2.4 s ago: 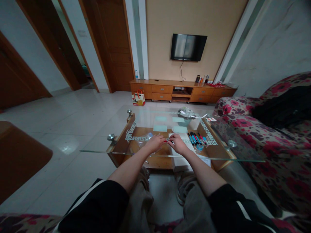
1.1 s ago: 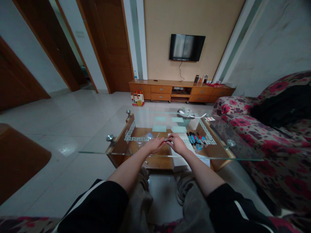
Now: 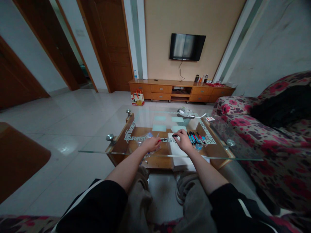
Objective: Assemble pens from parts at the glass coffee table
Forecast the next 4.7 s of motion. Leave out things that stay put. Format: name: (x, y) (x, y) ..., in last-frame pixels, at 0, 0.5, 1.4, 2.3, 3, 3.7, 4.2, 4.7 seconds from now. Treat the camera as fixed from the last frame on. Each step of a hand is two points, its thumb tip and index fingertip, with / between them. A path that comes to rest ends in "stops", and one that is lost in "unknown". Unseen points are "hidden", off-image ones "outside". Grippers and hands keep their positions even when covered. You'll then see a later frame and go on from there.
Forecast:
black pen cap: (175, 135) (183, 137) (179, 141) hidden hidden hidden hidden hidden
right hand: (175, 137)/(174, 135) (182, 138)/(181, 136) (179, 143)/(177, 140) (166, 141)/(167, 145) (165, 142)/(167, 146) (163, 144)/(166, 147) (163, 145)/(164, 145) (164, 143)/(167, 146)

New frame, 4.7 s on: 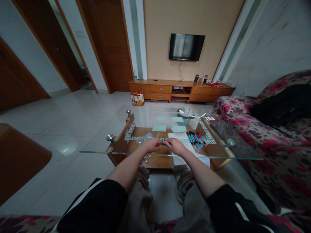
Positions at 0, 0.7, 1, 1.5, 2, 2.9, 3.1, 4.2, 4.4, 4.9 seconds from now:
dark pen refill: hidden hidden hidden hidden (164, 140) (164, 139) (167, 137) (174, 132) (179, 130) hidden
left hand: (160, 146)/(157, 147) (160, 146)/(157, 147) (160, 145)/(157, 145) (160, 144)/(157, 144) (160, 143)/(157, 144) (159, 143)/(156, 145) (160, 141)/(158, 143) (161, 140)/(163, 136) stops
right hand: (164, 143)/(167, 146) (165, 143)/(167, 146) (165, 144)/(166, 143) (166, 140)/(167, 143) (167, 141)/(166, 140) (168, 140)/(167, 139) (168, 138)/(167, 137) (175, 131)/(176, 129) (180, 130)/(181, 129) (175, 138)/(173, 137)

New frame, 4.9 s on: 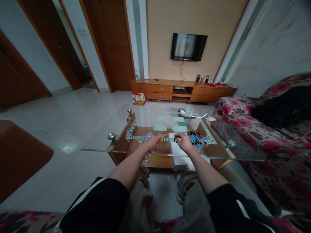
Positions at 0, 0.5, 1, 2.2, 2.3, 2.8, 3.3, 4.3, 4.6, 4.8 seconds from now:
white pen refill: hidden hidden hidden hidden hidden (159, 135) (164, 141) stops
left hand: (162, 140)/(163, 136) (161, 139)/(163, 136) (161, 141)/(164, 138) (159, 140)/(161, 137) (159, 140)/(162, 137) (157, 140)/(160, 136) (152, 139)/(155, 135) (166, 136)/(169, 134) (159, 135)/(163, 131) (157, 137)/(161, 133)
right hand: (176, 138)/(174, 137) (176, 140)/(174, 136) (170, 139)/(169, 135) (173, 141)/(172, 138) (175, 139)/(173, 136) (173, 137)/(172, 137) (171, 143)/(171, 144) (175, 139)/(171, 137) (183, 135)/(180, 133) (190, 137)/(188, 134)

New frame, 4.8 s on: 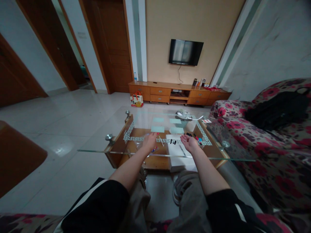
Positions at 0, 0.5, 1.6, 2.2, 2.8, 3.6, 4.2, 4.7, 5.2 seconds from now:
red pen barrel: (156, 138) (154, 137) (157, 142) (157, 142) (157, 142) (157, 145) (156, 147) (162, 149) (163, 148)
left hand: (155, 138)/(158, 134) (156, 139)/(156, 138) (152, 144)/(152, 144) (153, 148)/(156, 144) (156, 153)/(160, 144) unknown
right hand: (186, 138)/(185, 135) (181, 141)/(183, 138) (189, 144)/(188, 144) (185, 147)/(182, 145) (180, 147)/(176, 143) (180, 145)/(178, 147) (180, 138)/(179, 136) (171, 137)/(170, 137) (170, 140)/(167, 139)

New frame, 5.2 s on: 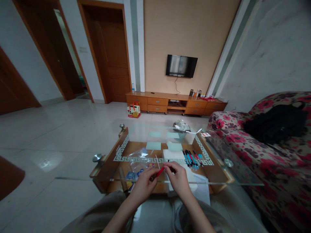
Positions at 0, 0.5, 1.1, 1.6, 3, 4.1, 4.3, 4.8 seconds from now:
red pen barrel: (159, 172) (157, 180) (153, 177) (150, 175) stops
white pen refill: (157, 162) (157, 162) (157, 162) (158, 162) (160, 167) (159, 170) stops
left hand: (158, 178)/(163, 172) (156, 185)/(159, 180) (153, 183)/(155, 178) (151, 181)/(152, 178) stops
right hand: (166, 166)/(163, 164) (162, 173)/(160, 174) (162, 176)/(158, 168) (160, 182)/(156, 171) (164, 183)/(155, 174) (161, 184)/(156, 182) (161, 184)/(157, 184) (161, 185)/(157, 185)

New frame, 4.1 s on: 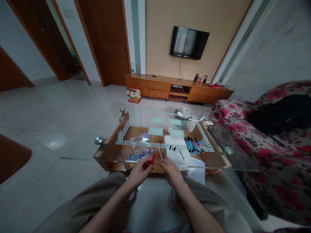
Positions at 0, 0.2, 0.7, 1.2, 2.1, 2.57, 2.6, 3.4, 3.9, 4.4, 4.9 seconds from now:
red pen barrel: (153, 160) (152, 160) (152, 160) (153, 160) (151, 163) (156, 166) (155, 166) (157, 169) (155, 173) (152, 170) (152, 170)
white pen refill: (160, 154) (161, 154) (161, 154) (160, 152) (163, 158) (164, 160) (164, 161) (162, 161) (157, 166) (155, 161) (155, 162)
left hand: (154, 166)/(155, 163) (154, 165)/(155, 163) (154, 166)/(154, 163) (153, 166)/(154, 163) (151, 165)/(154, 161) (155, 169)/(157, 166) (155, 169)/(158, 167) (158, 174)/(158, 173) (157, 177)/(160, 163) (156, 169)/(157, 162) (156, 170)/(157, 162)
right hand: (163, 167)/(158, 165) (163, 167)/(159, 167) (163, 168)/(159, 167) (170, 159)/(165, 156) (171, 156)/(170, 153) (165, 160)/(166, 155) (164, 160)/(166, 155) (161, 162)/(162, 162) (156, 166)/(158, 170) (163, 160)/(163, 154) (164, 161)/(162, 154)

